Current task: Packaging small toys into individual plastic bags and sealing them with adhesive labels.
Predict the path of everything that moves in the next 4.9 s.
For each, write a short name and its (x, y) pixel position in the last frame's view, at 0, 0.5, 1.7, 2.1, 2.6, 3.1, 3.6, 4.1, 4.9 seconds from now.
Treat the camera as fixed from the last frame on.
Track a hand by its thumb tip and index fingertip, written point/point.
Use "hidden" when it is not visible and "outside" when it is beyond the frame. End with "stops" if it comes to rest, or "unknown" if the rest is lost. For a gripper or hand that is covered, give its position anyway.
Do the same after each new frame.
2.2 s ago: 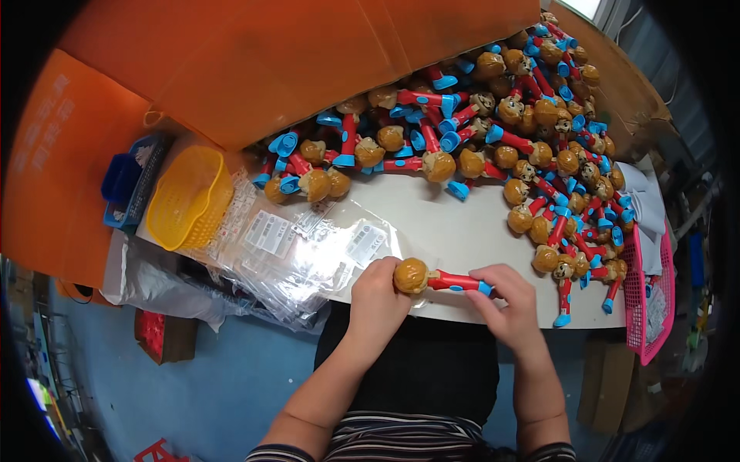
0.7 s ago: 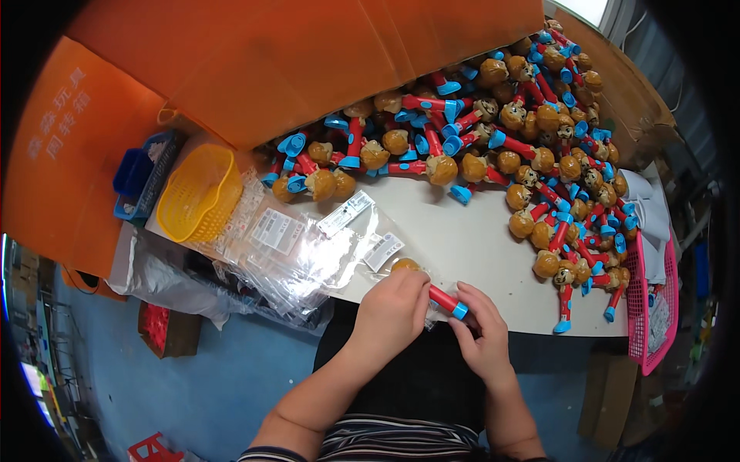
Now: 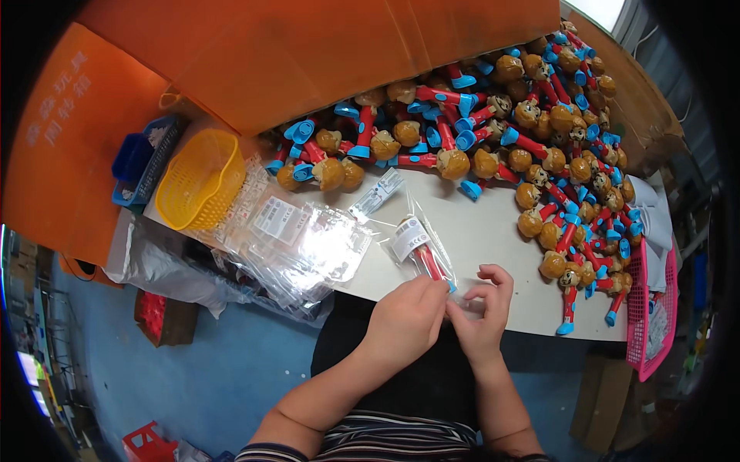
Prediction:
red and blue toy with brown head: (423, 253) (432, 238) (427, 233) stops
clear plastic bag with label and header: (410, 239) (424, 233) (423, 229) (425, 225) (429, 226) stops
left hand: (443, 300)/(445, 288) (456, 301)/(454, 295) (452, 303)/(455, 293) (448, 326)/(449, 319) (453, 303)/(455, 293) (451, 303)/(455, 293) (447, 307)/(448, 299) (206, 227)/(211, 234) (426, 271)/(448, 245)
right hand: (447, 302)/(465, 283) (456, 283)/(467, 257) (461, 290)/(461, 286) (463, 283)/(466, 281) (461, 287)/(464, 284) (462, 288)/(463, 285) (462, 288)/(464, 285) (466, 283)/(473, 281) (462, 288)/(466, 284)

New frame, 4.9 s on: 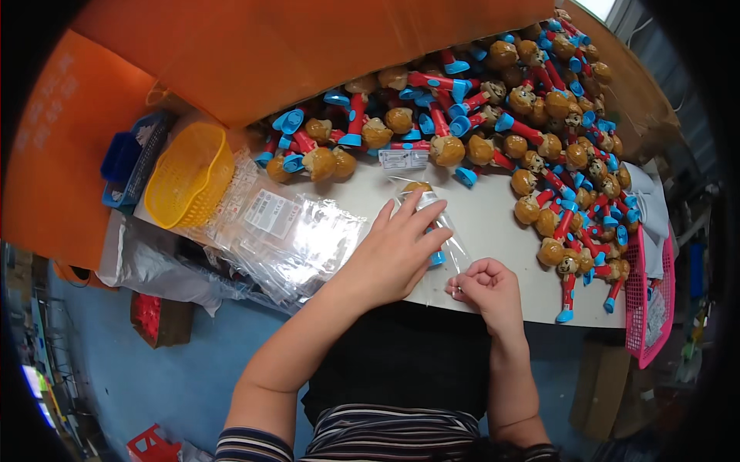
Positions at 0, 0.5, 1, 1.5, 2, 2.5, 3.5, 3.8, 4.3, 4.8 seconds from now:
red and blue toy with brown head: (428, 222) (427, 224) (430, 225) (428, 238) (428, 238) (427, 242) (435, 233) (431, 228) (419, 223) (410, 231)
clear plastic bag with label and header: (429, 217) (425, 219) (424, 220) (423, 232) (421, 233) (420, 236) (433, 227) (428, 221) (415, 217) (403, 225)
left hand: (424, 261)/(446, 234) (413, 277)/(423, 265) (403, 281)/(409, 271) (411, 309)/(427, 295) (401, 309)/(414, 298) (403, 312)/(410, 299) (441, 298)/(451, 255) (434, 288)/(441, 259) (430, 281)/(432, 270) (424, 289)/(424, 279)
right hand: (460, 277)/(464, 274) (455, 283)/(458, 279) (468, 285)/(466, 281) (466, 302)/(466, 286) (459, 316)/(443, 294) (456, 312)/(449, 302) (445, 298)/(454, 284) (439, 286)/(455, 269) (430, 278)/(445, 258) (429, 282)/(437, 264)

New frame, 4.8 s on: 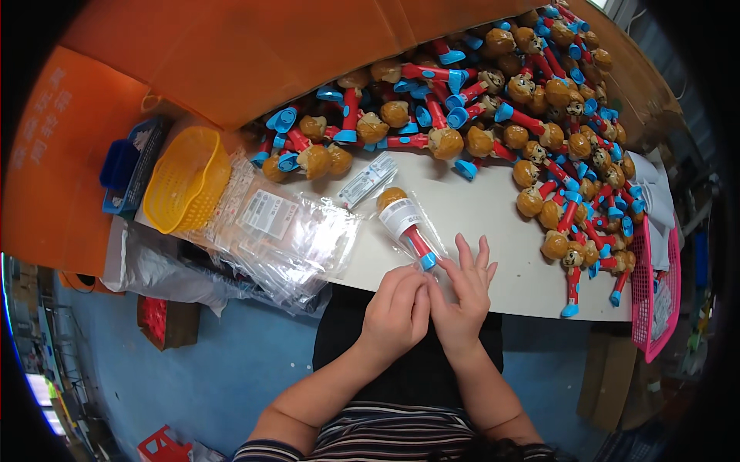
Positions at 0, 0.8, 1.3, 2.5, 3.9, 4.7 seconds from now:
red and blue toy with brown head: (407, 228) (386, 246) (377, 255) (369, 253) (379, 268) (377, 270)
clear plastic bag with label and header: (400, 221) (377, 243) (361, 251) (361, 247) (371, 259) (370, 261)
left hand: (423, 287)/(423, 276) (423, 298)/(423, 288) (413, 277)/(399, 236) (393, 326)/(400, 318) (381, 334)/(381, 327) (379, 335)/(382, 326)
right hand: (428, 279)/(437, 260) (430, 282)/(435, 271) (425, 283)/(429, 274) (433, 300)/(417, 303) (438, 314)/(440, 305) (418, 296)/(420, 296)

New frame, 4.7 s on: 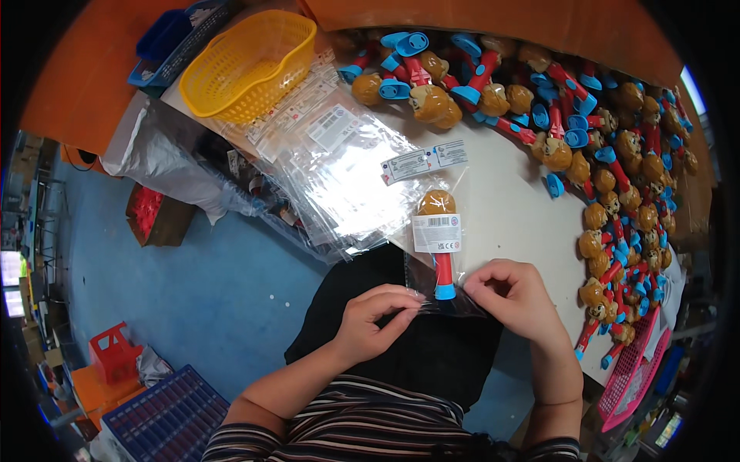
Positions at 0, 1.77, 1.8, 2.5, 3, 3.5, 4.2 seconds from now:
right hand: (471, 288)/(470, 289) (476, 301)/(472, 296) (475, 302)/(471, 296) (470, 311)/(458, 313) (472, 313)/(469, 307) (472, 309)/(472, 313) (463, 315)/(473, 281)

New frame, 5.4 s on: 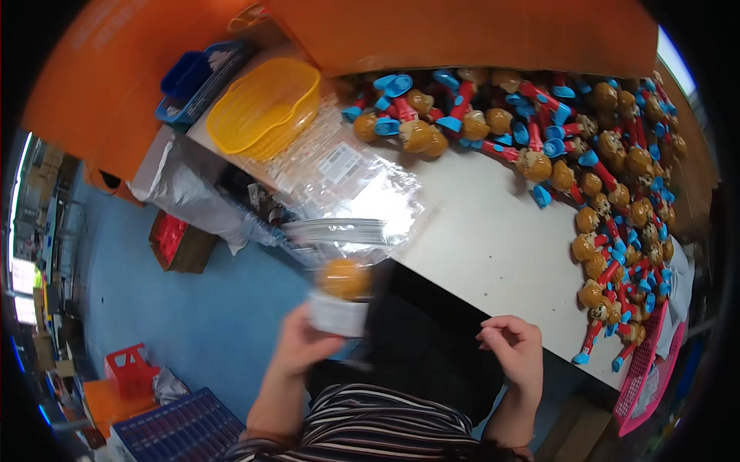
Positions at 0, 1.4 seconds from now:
clear plastic bag with label and header: (355, 178) (374, 189)
left hand: (340, 337)/(341, 301) (405, 210)/(408, 199)
right hand: (484, 329)/(482, 325) (468, 251)/(457, 254)

